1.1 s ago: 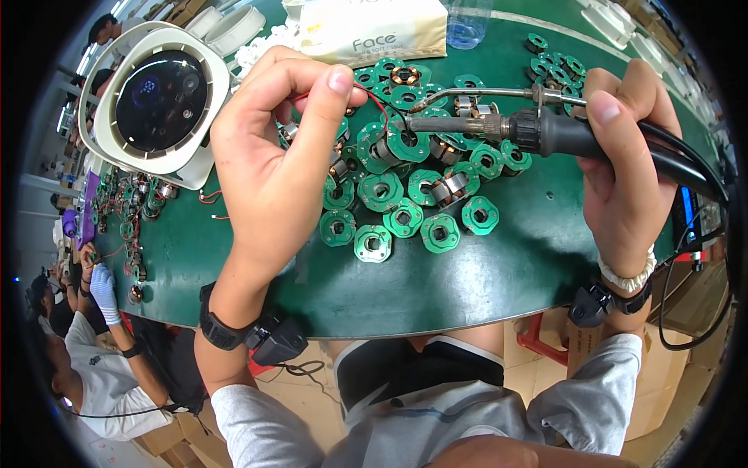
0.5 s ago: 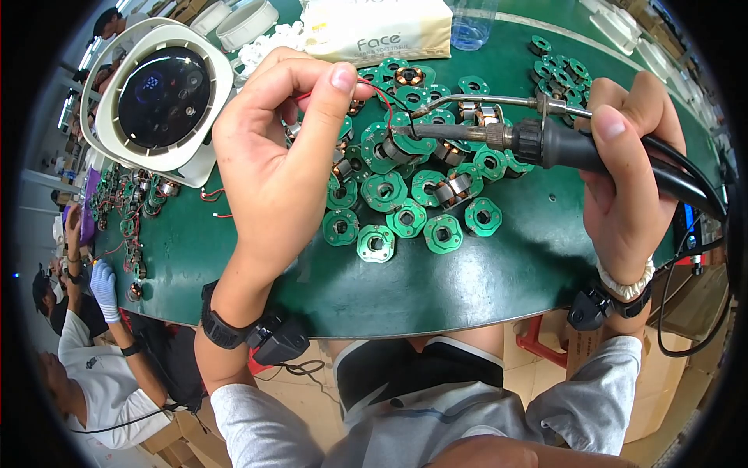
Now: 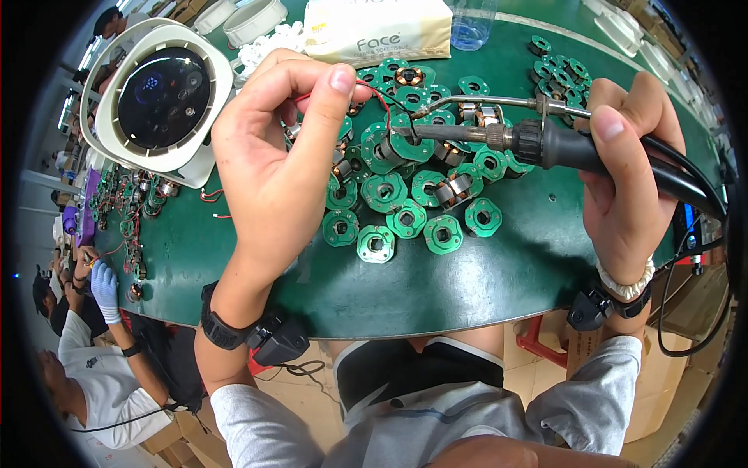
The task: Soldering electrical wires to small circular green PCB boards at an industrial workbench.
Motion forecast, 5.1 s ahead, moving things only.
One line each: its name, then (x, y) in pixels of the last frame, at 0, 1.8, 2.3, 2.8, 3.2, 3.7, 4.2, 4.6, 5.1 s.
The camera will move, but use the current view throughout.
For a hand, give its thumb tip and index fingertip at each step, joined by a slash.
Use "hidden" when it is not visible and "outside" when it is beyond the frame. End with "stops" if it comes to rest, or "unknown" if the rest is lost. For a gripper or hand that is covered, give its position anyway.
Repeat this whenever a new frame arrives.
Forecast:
soldering iron with solder feed tube: (543, 142) (539, 134) (569, 87) (572, 54) (564, 51) (561, 50) (554, 50) stops
green circular PCB with copper coil: (407, 143) (404, 131) (441, 158) stops
red and black wire lead: (373, 88) (362, 78) (354, 68) (248, 160) hidden hidden hidden hidden hidden
left hand: (342, 80)/(342, 103) (328, 69)/(349, 81) (324, 59)/(342, 72) (241, 132)/(249, 128) (194, 169)/(195, 145) (230, 237)/(239, 225) (132, 234)/(130, 228) (110, 240)/(111, 237) (148, 204)/(151, 207)
right hand: (601, 108)/(630, 140) (595, 111)/(622, 139) (620, 69)/(640, 116) (608, 41)/(628, 82) (600, 36)/(624, 74) (589, 36)/(613, 69) (586, 36)/(612, 71) (581, 40)/(604, 67) (581, 42)/(602, 65)

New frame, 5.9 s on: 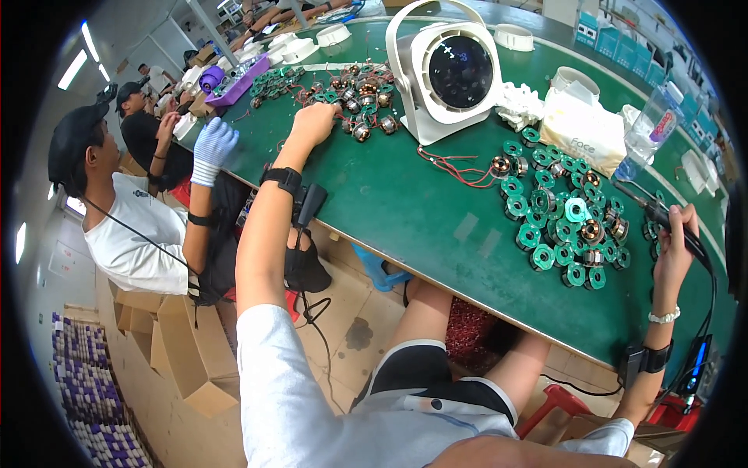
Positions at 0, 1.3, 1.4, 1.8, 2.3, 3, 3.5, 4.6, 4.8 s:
soldering iron with solder feed tube: (657, 211) (680, 206) (678, 208) (667, 212) (670, 210) (699, 213) (691, 207) (663, 223) (644, 231)
green circular PCB with copper coil: hidden (605, 204) (597, 206) (573, 213) (542, 159) (600, 204) (573, 215) (589, 209) (589, 209)
green circular PCB with copper coil: hidden (585, 223) (583, 230) (574, 236) (549, 193) (584, 193) (553, 225) (563, 225) (563, 225)
red and black wire lead: hidden (597, 168) (585, 178) (561, 181) (581, 178) (605, 175) (582, 181) (571, 188) (573, 191)
red and black wire lead: hidden (593, 195) (580, 195) (553, 195) (541, 152) (598, 166) (567, 182) (557, 190) (557, 186)
left hand: (332, 120)/(337, 109) (601, 153)/(592, 148) (586, 157)/(580, 152) (567, 165)/(552, 159) (555, 125)/(529, 130) (613, 136)/(593, 143) (593, 141)/(570, 151) (567, 171)/(558, 168) (561, 173)/(557, 170)
right hand: (673, 207)/(678, 226) (696, 205)/(694, 227) (695, 203)/(695, 229) (687, 208)/(689, 232) (687, 207)/(688, 227) (712, 208)/(712, 224) (707, 209)/(707, 228) (681, 203)/(686, 223) (663, 219)/(673, 238)

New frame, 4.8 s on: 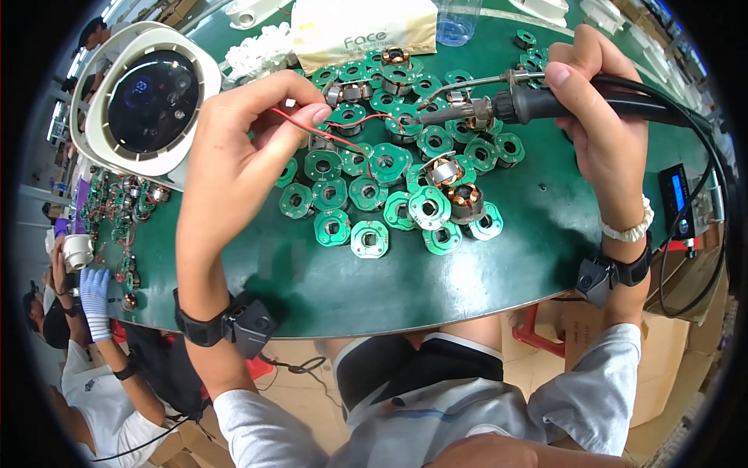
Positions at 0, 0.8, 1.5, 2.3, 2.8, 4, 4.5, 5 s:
soldering iron with solder feed tube: (522, 104) (583, 58) (586, 51) (528, 112) (527, 104) (508, 94) stops
red and black wire lead: (356, 121) (354, 147) (404, 95) (391, 118) (409, 102) (395, 93) stops
red and black wire lead: (325, 135) (339, 147) stops
left hand: (315, 113)/(310, 113) (334, 98)/(351, 75) (396, 91)/(383, 92) (371, 127)/(359, 121) (392, 103)/(380, 100) (376, 87)/(366, 83) stops
right hand: (549, 66)/(585, 90) (613, 27)/(636, 65) (621, 30)/(642, 67) (552, 72)/(588, 99) (546, 62)/(582, 92) (536, 58)/(565, 92) stops

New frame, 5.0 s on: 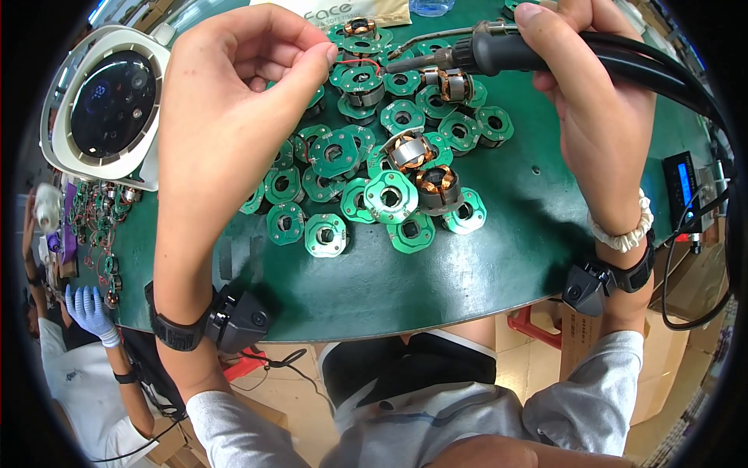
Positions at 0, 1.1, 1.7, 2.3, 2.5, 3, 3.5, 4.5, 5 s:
soldering iron with solder feed tube: (485, 50) (487, 65) (502, 60) (587, 4) (584, 1) (583, 1) (587, 0) (548, 39) (478, 74)
green circular PCB with copper coil: (334, 153) (334, 153) (334, 153) (334, 153) (334, 153) (334, 153) hidden hidden (343, 109)
red and black wire lead: (348, 61) (347, 66) (345, 48) outside (106, 40) hidden hidden hidden hidden
red and black wire lead: hidden hidden hidden (251, 120) (251, 120) hidden hidden (279, 93) (290, 92)
left hand: (325, 55)/(318, 54) (324, 56)/(317, 56) (323, 54)/(314, 52) outside (85, 50)/(94, 45) (258, 159)/(317, 102) (248, 115)/(246, 104) (284, 95)/(279, 85) (297, 95)/(288, 92)
right hand: (517, 9)/(560, 49) (524, 14)/(565, 50) (538, 13)/(580, 49) outside/(644, 30) outside/(639, 30) outside/(642, 30) unknown

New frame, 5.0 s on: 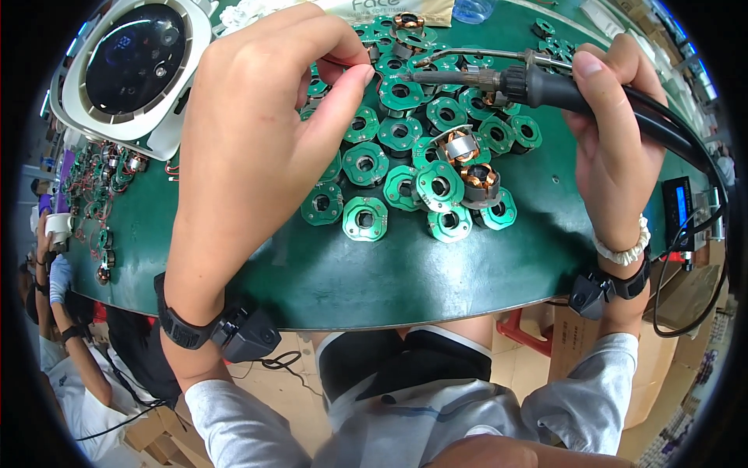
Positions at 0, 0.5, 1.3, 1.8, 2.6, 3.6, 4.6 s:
soldering iron with solder feed tube: (532, 85) (516, 91) (508, 90) (508, 92) (506, 94) (559, 79) (566, 57)
green circular PCB with copper coil: (400, 94) (403, 98) (400, 93) (401, 95) (393, 94) (384, 89) (404, 108)
red and black wire lead: (356, 66) (369, 67) (366, 62) (367, 64) (361, 60) (351, 50) (384, 52)
left hand: (362, 70)/(356, 65) (375, 73)/(372, 71) (362, 65)/(355, 60) (359, 67)/(358, 62) (355, 61)/(351, 58) (351, 48)/(335, 49) (374, 35)/(378, 44)
right hand: (579, 59)/(611, 99) (557, 59)/(594, 100) (551, 56)/(591, 97) (556, 57)/(593, 99) (549, 62)/(590, 103) (615, 64)/(639, 107) (613, 42)/(628, 81)

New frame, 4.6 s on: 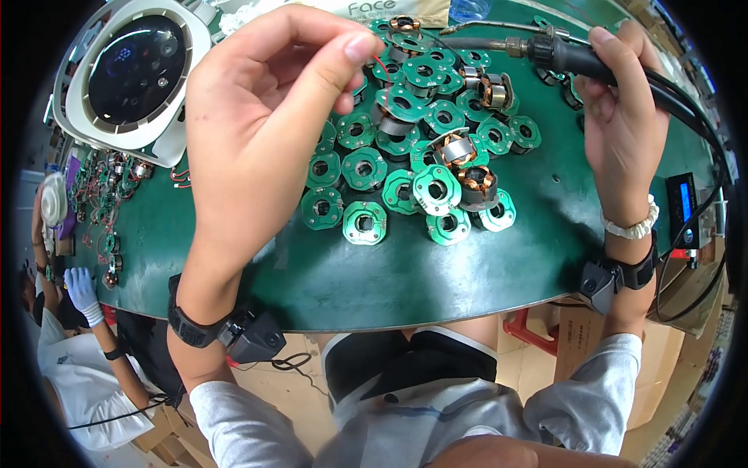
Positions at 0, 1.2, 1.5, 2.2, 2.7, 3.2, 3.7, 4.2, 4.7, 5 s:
soldering iron with solder feed tube: (555, 53) (515, 96) (516, 95) (509, 92) (563, 54) (555, 33) (576, 40) (564, 38) (576, 42) (587, 31)
red and black wire lead: (376, 57) (349, 71) (347, 70) (342, 66) (291, 51) (195, 170) hidden hidden hidden hidden
green circular PCB with coil and wires: hidden hidden hidden hidden hidden hidden (127, 186) (113, 196) (90, 217) (347, 91)
left hand: (365, 42)/(370, 50) (342, 54)/(326, 86) (343, 50)/(326, 82) (337, 47)/(320, 79) (287, 32)/(270, 58) (187, 172)/(168, 151) (126, 210)/(117, 202) (142, 169)/(139, 163) (61, 161)/(70, 159) (307, 19)/(295, 41)
right hand: (601, 34)/(618, 72) (557, 51)/(592, 85) (556, 49)/(594, 82) (552, 43)/(589, 79) (599, 32)/(622, 75) (581, 12)/(608, 50) (602, 24)/(611, 44) (590, 23)/(606, 51) (599, 23)/(617, 55) (618, 19)/(630, 57)

